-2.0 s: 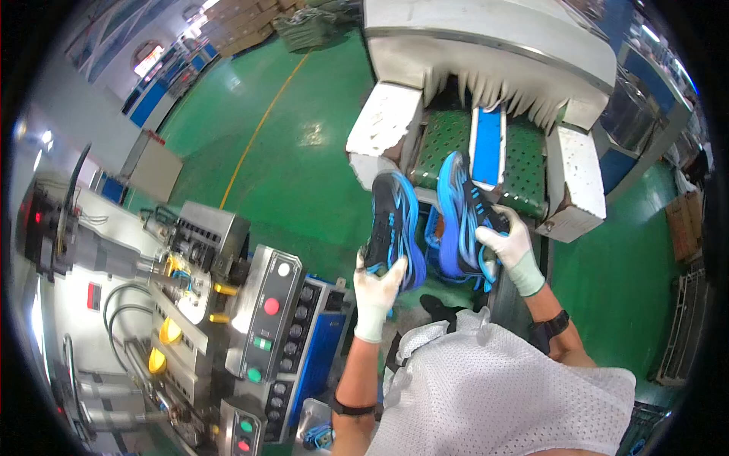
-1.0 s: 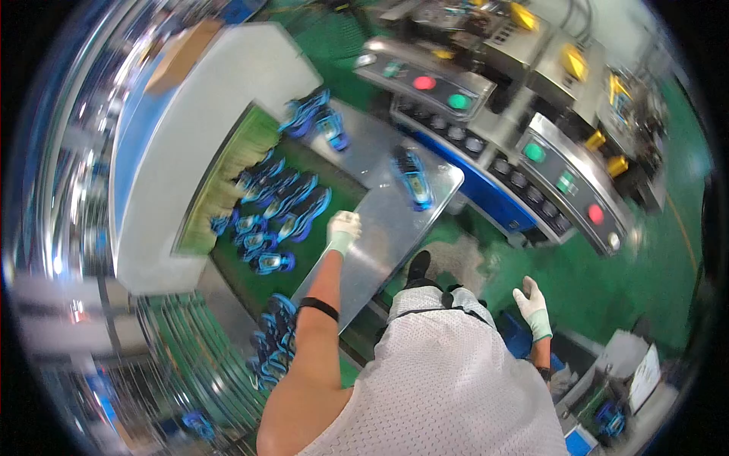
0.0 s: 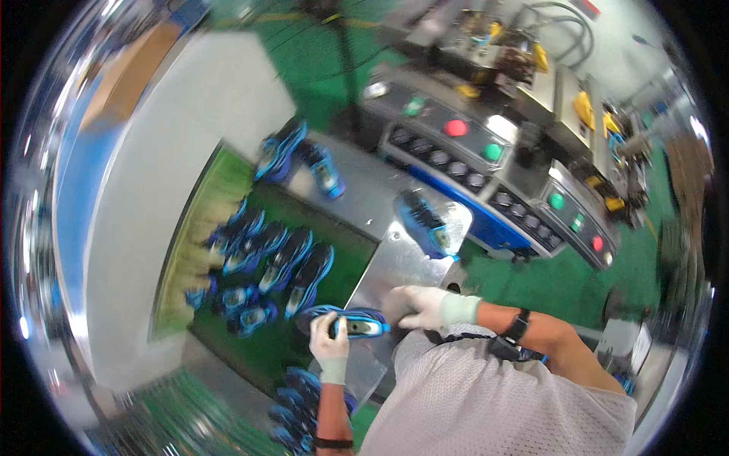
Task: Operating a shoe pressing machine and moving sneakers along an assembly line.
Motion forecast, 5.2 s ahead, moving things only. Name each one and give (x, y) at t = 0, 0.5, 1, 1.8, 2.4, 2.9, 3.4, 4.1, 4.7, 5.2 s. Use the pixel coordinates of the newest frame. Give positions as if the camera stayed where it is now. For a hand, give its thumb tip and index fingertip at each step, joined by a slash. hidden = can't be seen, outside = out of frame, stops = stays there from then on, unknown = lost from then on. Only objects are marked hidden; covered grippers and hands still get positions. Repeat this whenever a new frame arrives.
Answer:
black and blue sneaker: (345, 323) (604, 233) (632, 269) (624, 181) (589, 153) (607, 143) stops
black and blue sneaker: (615, 144) (615, 144) (598, 160) (590, 171) (394, 266) (400, 250) stops
black and blue sneaker: (309, 279) (309, 279) (309, 279) (309, 279) (309, 279) (309, 279) (317, 277) (446, 191) (564, 148) (567, 171)
black and blue sneaker: hidden (496, 35) (496, 35) (496, 35) (496, 35) (496, 35) (496, 35) (496, 35) (496, 35) (470, 59)
left hand: (341, 321)/(334, 317) (585, 202)/(598, 176) (588, 154)/(575, 134) (569, 180)/(558, 164) (389, 281)/(370, 277) (406, 274)/(387, 260) (323, 293)/(308, 279) (445, 190)/(435, 157) (468, 101)/(454, 82) (455, 74)/(441, 54)
right hand: (405, 320)/(397, 290) (577, 257)/(574, 236) (620, 287)/(613, 277) (621, 188)/(614, 185) (584, 145)/(584, 150) (520, 224)/(528, 191) (428, 243)/(438, 219) (490, 208)/(475, 220) (582, 177)/(563, 163) (586, 200)/(569, 176)

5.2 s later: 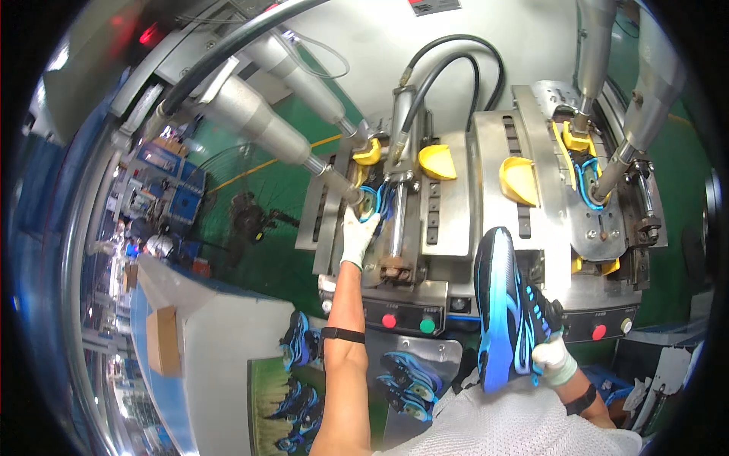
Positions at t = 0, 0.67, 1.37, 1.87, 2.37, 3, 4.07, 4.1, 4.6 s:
black and blue sneaker: (407, 397) (407, 397) (407, 397) (407, 397) (400, 396) (434, 411) hidden hidden hidden
black and blue sneaker: (513, 310) (461, 284) (383, 198) (351, 202) stops
black and blue sneaker: (374, 199) (336, 235) (373, 437) (387, 420) (388, 410) (396, 405) hidden hidden hidden
left hand: (377, 215)/(355, 200) (330, 244)/(326, 241) (385, 446)/(371, 450) (418, 416)/(405, 427) (415, 413)/(398, 413) (413, 427)/(403, 416) unknown
right hand: (531, 356)/(524, 303) (475, 304)/(473, 278) (379, 191)/(381, 192) (381, 304)/(366, 272) (416, 388)/(402, 364) (442, 420)/(457, 392) unknown

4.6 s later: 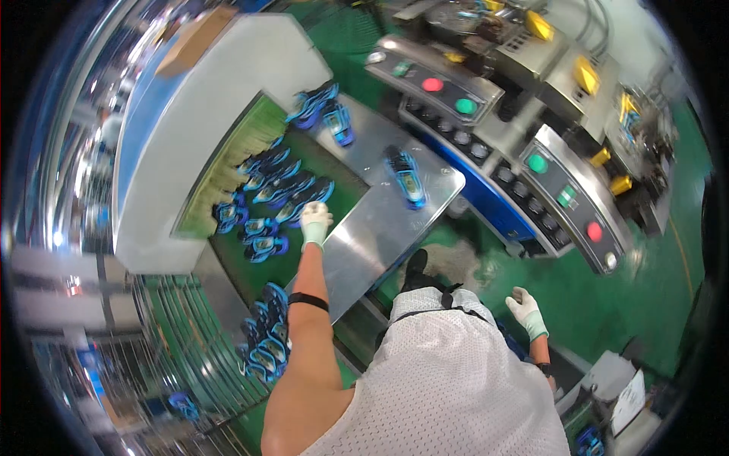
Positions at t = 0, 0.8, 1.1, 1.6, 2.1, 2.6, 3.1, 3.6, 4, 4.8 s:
black and blue sneaker: (628, 128) (628, 128) (628, 128) (628, 128) (620, 143) (619, 136) (455, 185) (380, 194) (396, 188) (396, 188)
black and blue sneaker: (265, 247) (269, 237) (321, 206) (565, 184) (639, 267) (648, 237) (615, 142) (607, 120) (639, 121) (639, 121)
black and blue sneaker: (305, 199) (305, 199) (305, 199) (305, 199) (305, 199) (305, 199) (305, 199) (305, 199) (305, 199) (359, 178)
left hand: (321, 202)/(323, 203) (268, 241)/(266, 241) (330, 212)/(328, 207) (532, 102)/(539, 75) (615, 141)/(609, 124) (606, 126)/(602, 126) (421, 195)/(414, 177) (391, 216)/(365, 207) (355, 204)/(353, 192) (345, 188)/(343, 176)
right hand: (507, 300)/(514, 289) (444, 204)/(448, 192) (358, 230)/(359, 203) (560, 221)/(554, 219) (621, 295)/(614, 281) (623, 265)/(628, 258) (606, 147)/(615, 156) (602, 126)/(615, 122) (513, 198)/(531, 164) (439, 187)/(446, 185)

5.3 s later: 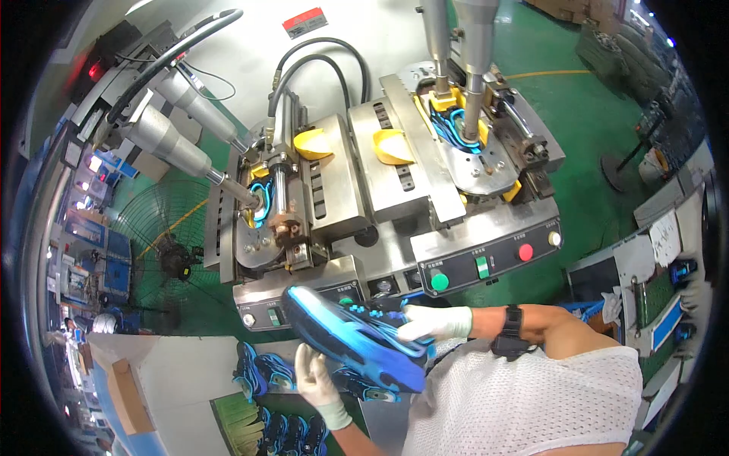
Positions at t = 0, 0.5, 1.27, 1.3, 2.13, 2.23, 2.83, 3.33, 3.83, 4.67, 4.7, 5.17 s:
black and blue sneaker: (367, 385) (367, 385) (367, 385) (367, 385) (367, 385) (367, 385) (367, 385) (364, 385) (371, 387) (658, 374) (661, 375) (678, 342)
black and blue sneaker: (261, 199) (261, 199) (286, 206) (286, 209) (334, 417) (357, 430) (367, 413) (363, 401) (344, 411) (655, 319) (658, 315) (674, 281)
black and blue sneaker: (357, 339) (411, 254) (429, 262) (425, 261) (302, 200) (299, 204) (269, 203) stops
left hand: (315, 358)/(304, 347) (282, 291)/(265, 281) (271, 210)/(265, 212) (270, 209)/(266, 213) (345, 435)/(341, 436) (368, 441)/(362, 444) (395, 406)/(385, 421) (396, 397)/(374, 407) (365, 422)/(358, 417) (629, 332)/(630, 307) (635, 324)/(634, 299) (638, 300)/(643, 280)
right hand: (392, 336)/(383, 341) (449, 277)/(422, 254) (454, 293)/(442, 261) (450, 291)/(439, 259) (292, 195)/(294, 192) (294, 195)/(297, 194) (298, 283)/(280, 252) (377, 378)/(350, 362) (380, 391)/(377, 367) (653, 381)/(658, 382) (656, 380)/(661, 383) (669, 329)/(680, 329)

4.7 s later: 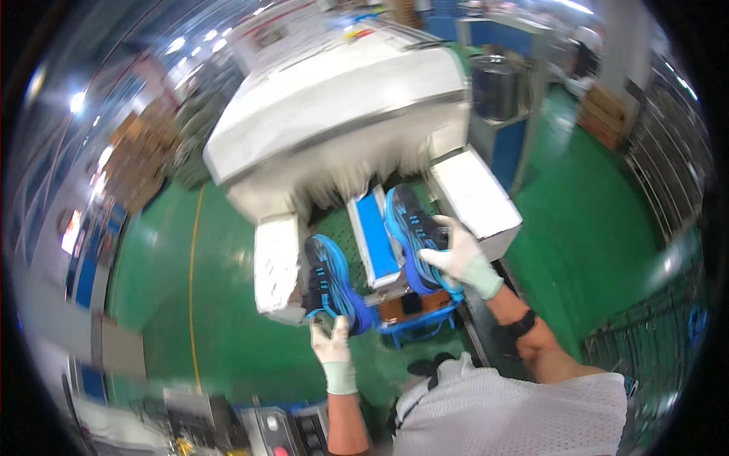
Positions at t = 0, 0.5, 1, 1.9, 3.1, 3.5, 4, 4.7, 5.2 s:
black and blue sneaker: (421, 239) (384, 206) (384, 206) (384, 206) (384, 206) (384, 206) hidden hidden hidden
black and blue sneaker: (334, 285) (309, 231) (309, 231) (309, 231) (309, 231) (309, 231) (309, 231) hidden hidden
black and blue sneaker: (191, 452) (191, 452) (191, 452) (191, 452) (214, 443) (213, 455) outside outside outside
black and blue sneaker: outside outside outside outside (268, 428) (241, 437) (215, 435) (196, 444) (196, 444)
left hand: (345, 319)/(323, 311) (329, 297)/(309, 286) outside outside (224, 439)/(219, 452) outside outside outside outside
right hand: (424, 253)/(437, 221) (360, 243)/(362, 214) (393, 348)/(390, 345) outside (281, 426)/(283, 408) (254, 432)/(251, 421) (217, 438)/(212, 425) outside (349, 440)/(324, 444)

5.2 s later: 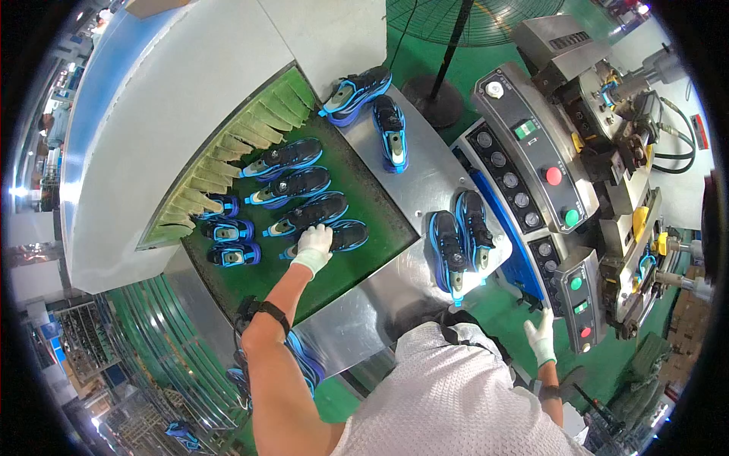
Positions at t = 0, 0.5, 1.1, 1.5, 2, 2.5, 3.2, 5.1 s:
black and blue sneaker: (448, 255) (448, 255) (448, 255) (448, 255) (448, 255) (448, 255) (448, 255) (509, 333)
black and blue sneaker: (608, 91) (608, 91) (608, 91) (608, 91) (584, 102) (582, 100) (459, 218) (502, 309)
black and blue sneaker: (327, 238) (424, 281) (609, 277) (639, 275) (641, 277) (642, 261) (594, 114) (628, 128)
left hand: (331, 256)/(327, 235) (410, 285)/(401, 262) (558, 229)/(549, 192) (593, 171)/(586, 136) (570, 98)/(559, 72) (565, 80)/(557, 81) (407, 251)/(393, 242) (468, 319)/(466, 293)
right hand: (527, 323)/(547, 306) (501, 295)/(500, 279) (598, 308)/(592, 274) (620, 309)/(619, 268) (621, 312)/(619, 273) (627, 293)/(619, 266) (579, 97)/(577, 100) (508, 346)/(518, 332)

